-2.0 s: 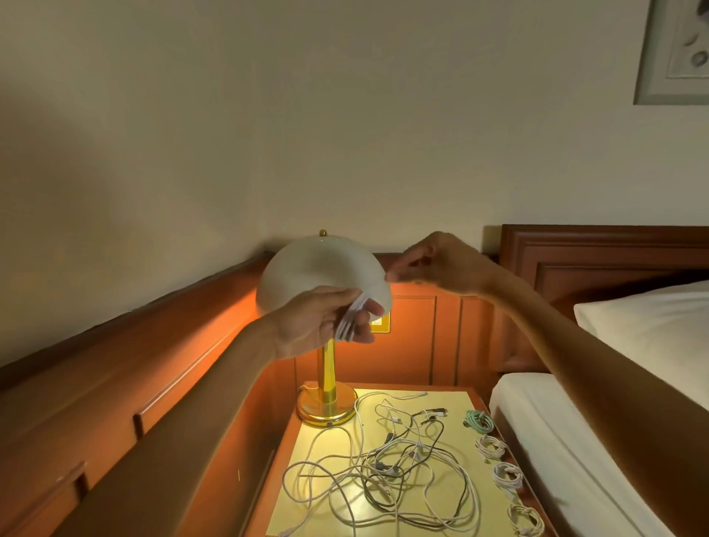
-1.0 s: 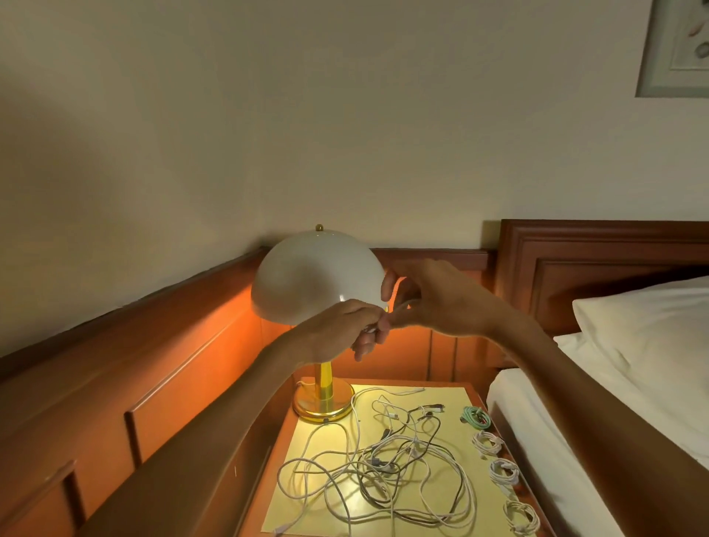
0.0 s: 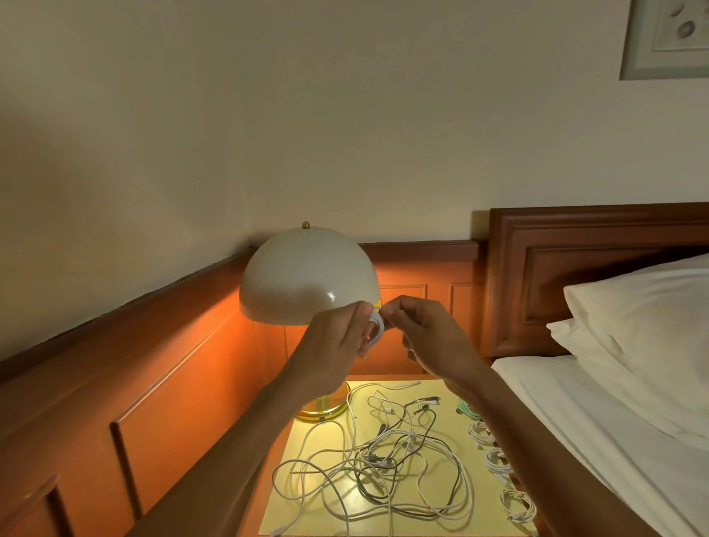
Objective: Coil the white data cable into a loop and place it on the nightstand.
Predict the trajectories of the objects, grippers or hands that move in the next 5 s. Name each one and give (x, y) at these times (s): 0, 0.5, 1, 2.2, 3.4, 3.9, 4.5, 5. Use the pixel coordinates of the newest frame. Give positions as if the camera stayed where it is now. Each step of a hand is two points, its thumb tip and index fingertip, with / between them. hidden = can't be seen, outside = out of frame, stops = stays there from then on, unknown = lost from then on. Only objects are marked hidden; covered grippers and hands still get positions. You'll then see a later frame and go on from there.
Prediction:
white data cable: (373, 328) (380, 318) (374, 328) (356, 342) (362, 328) (355, 326) (354, 329) (355, 335)
left hand: (365, 301)/(363, 337) (371, 281)/(379, 301) (368, 292)/(368, 314) (362, 306)/(353, 339) (361, 288)/(365, 320) (350, 290)/(350, 312) (350, 295)/(349, 301) (350, 298)/(350, 312)
right hand: (388, 305)/(379, 324) (390, 291)/(385, 297) (377, 319)/(370, 324) (355, 341)/(372, 299) (384, 323)/(380, 314) (372, 320)/(366, 314) (351, 334)/(354, 319) (342, 335)/(344, 321)

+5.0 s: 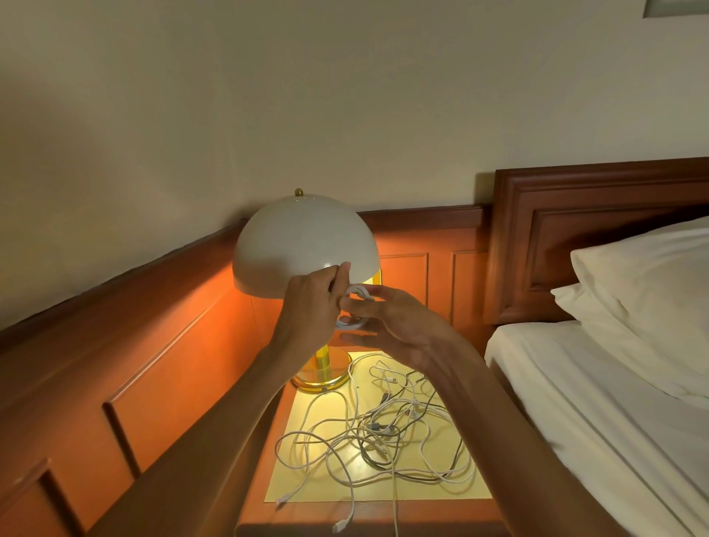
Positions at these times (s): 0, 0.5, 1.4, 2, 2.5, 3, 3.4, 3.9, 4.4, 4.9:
white data cable: (353, 307) (352, 315) (351, 341) (366, 325) (371, 329) (389, 338) (434, 351) (507, 441) (488, 471) (484, 463)
white data cable: hidden hidden hidden hidden hidden hidden hidden hidden (425, 386) (420, 240)
left hand: (347, 268)/(347, 282) (362, 283)/(348, 305) (353, 314)/(354, 328) (373, 310)/(372, 318) (379, 305)/(372, 320) (390, 324)/(393, 326) (423, 314)/(431, 339) (466, 476)/(457, 464) (423, 383)/(424, 392) (396, 236)/(396, 240)
right hand: (339, 307)/(341, 292) (360, 312)/(365, 308) (362, 326)/(364, 341) (375, 316)/(362, 337) (379, 332)/(378, 336) (390, 349)/(389, 340) (437, 344)/(440, 360) (503, 432)/(509, 444) (470, 455)/(485, 465) (426, 286)/(441, 260)

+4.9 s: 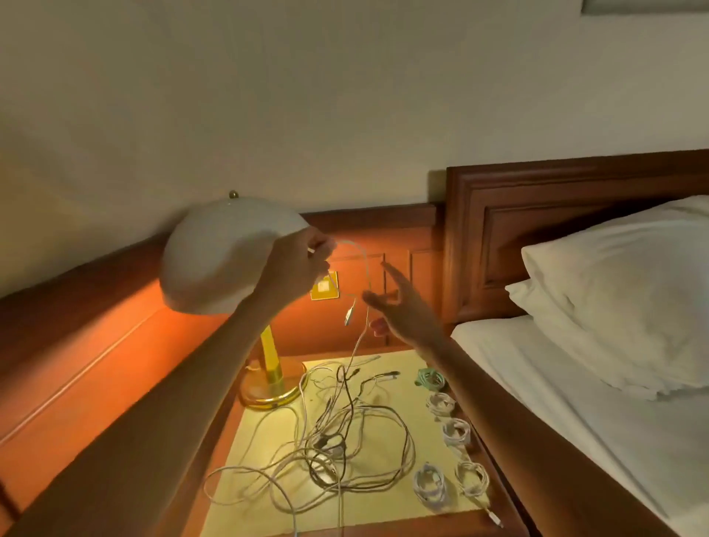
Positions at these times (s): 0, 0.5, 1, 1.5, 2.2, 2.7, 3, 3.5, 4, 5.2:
white data cable: (357, 246) (337, 141) (314, 24) (292, 116) (300, 203) (312, 157) (284, 200) (275, 270) (271, 251) (208, 263)
left hand: (331, 243)/(331, 246) (266, 124)/(270, 132) (234, 110)/(255, 128) (192, 103)/(223, 133) (260, 221)/(258, 258) (245, 239)/(244, 281) (238, 223)/(228, 263) (266, 248)/(322, 276) (232, 254)/(269, 254) (177, 217)/(213, 203)
right hand: (364, 296)/(383, 265) (344, 139)/(339, 147) (320, 22)/(320, 25) (280, 113)/(292, 80) (287, 214)/(271, 205) (291, 177)/(268, 112) (274, 188)/(234, 144) (277, 243)/(262, 240) (270, 251)/(254, 268) (228, 279)/(208, 308)

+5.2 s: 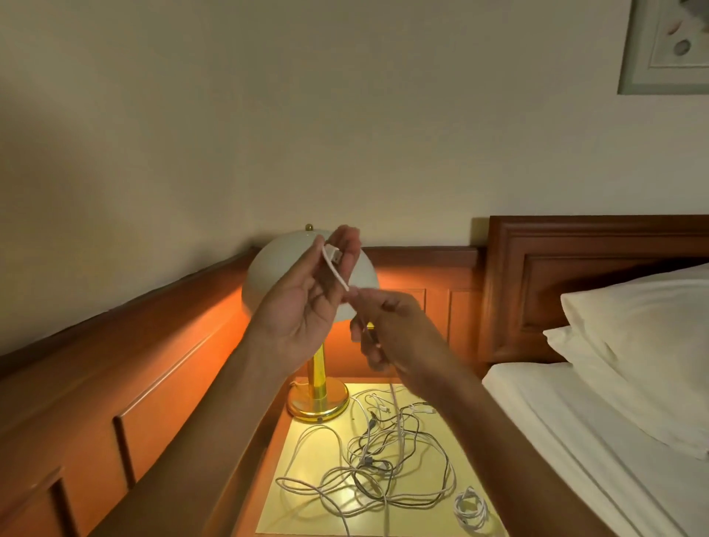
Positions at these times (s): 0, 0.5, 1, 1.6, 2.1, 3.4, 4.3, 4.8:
white data cable: (340, 277) (366, 331) (335, 294) (360, 342) (340, 297) (355, 330) (385, 364) (372, 364)
left hand: (325, 243)/(352, 236) (362, 322)/(366, 342) (327, 264)/(352, 257) (359, 333)/(367, 352) (328, 271)/(345, 270) (349, 313)/(366, 312) (397, 344)/(395, 378) (380, 356)/(384, 380)
right hand: (350, 290)/(333, 309) (367, 316)/(369, 319) (354, 292)/(345, 311) (382, 309)/(392, 305) (351, 339)/(347, 355) (370, 382)/(369, 387) (397, 352)/(390, 329) (387, 346)/(382, 355)

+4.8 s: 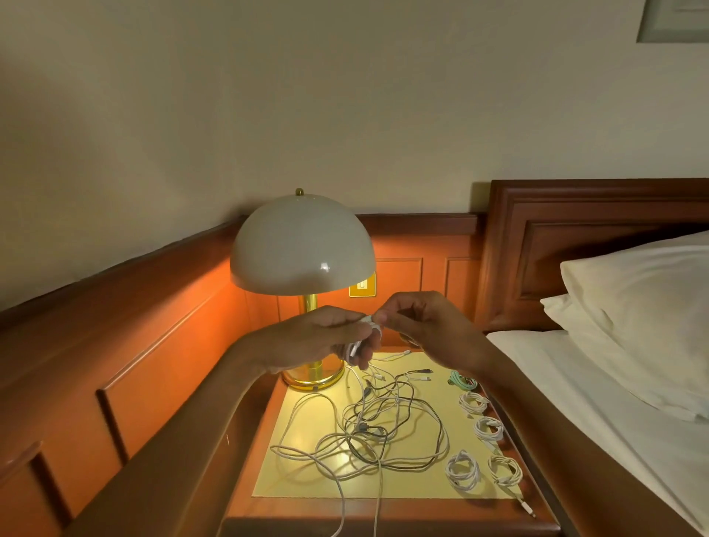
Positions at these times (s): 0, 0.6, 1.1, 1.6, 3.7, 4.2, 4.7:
white data cable: (363, 334) (368, 334) (392, 334) (374, 323) (369, 318) (360, 319) (358, 335)
left hand: (372, 326)/(376, 351) (365, 314)/(367, 335) (387, 301)/(393, 342) (369, 298)/(371, 317) (362, 290)/(361, 314) (356, 289)/(349, 314) (354, 311)/(351, 322)
right hand: (380, 316)/(374, 325) (379, 324)/(378, 320) (391, 313)/(388, 308) (370, 313)/(365, 312) (381, 311)/(367, 308) (352, 324)/(358, 315) (368, 343)/(366, 331)

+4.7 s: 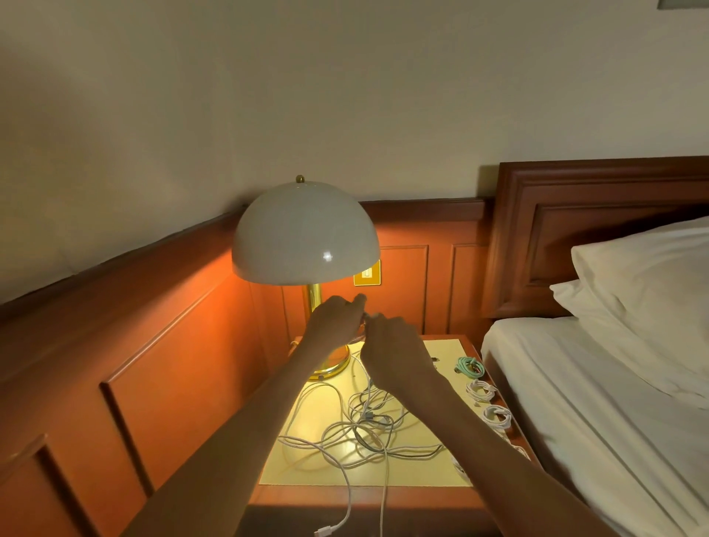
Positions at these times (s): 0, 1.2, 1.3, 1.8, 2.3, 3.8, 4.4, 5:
white data cable: (361, 324) (381, 330) (384, 332) (417, 357) (479, 402) (463, 422) stops
white data cable: (359, 435) (359, 435) (359, 435) (359, 435) (359, 435) (381, 308) (383, 330) (393, 224)
left hand: (358, 300)/(355, 311) (383, 300)/(384, 325) (384, 302)/(385, 327) (412, 325)/(419, 357) (440, 444)/(435, 439) (375, 308)/(373, 307) (342, 456)/(325, 427) (333, 426)/(333, 428)
right hand: (372, 333)/(370, 320) (382, 333)/(371, 355) (387, 336)/(372, 358) (426, 353)/(423, 348) (486, 399)/(491, 404) (360, 387)/(365, 373) (375, 337)/(371, 341) (397, 217)/(391, 215)

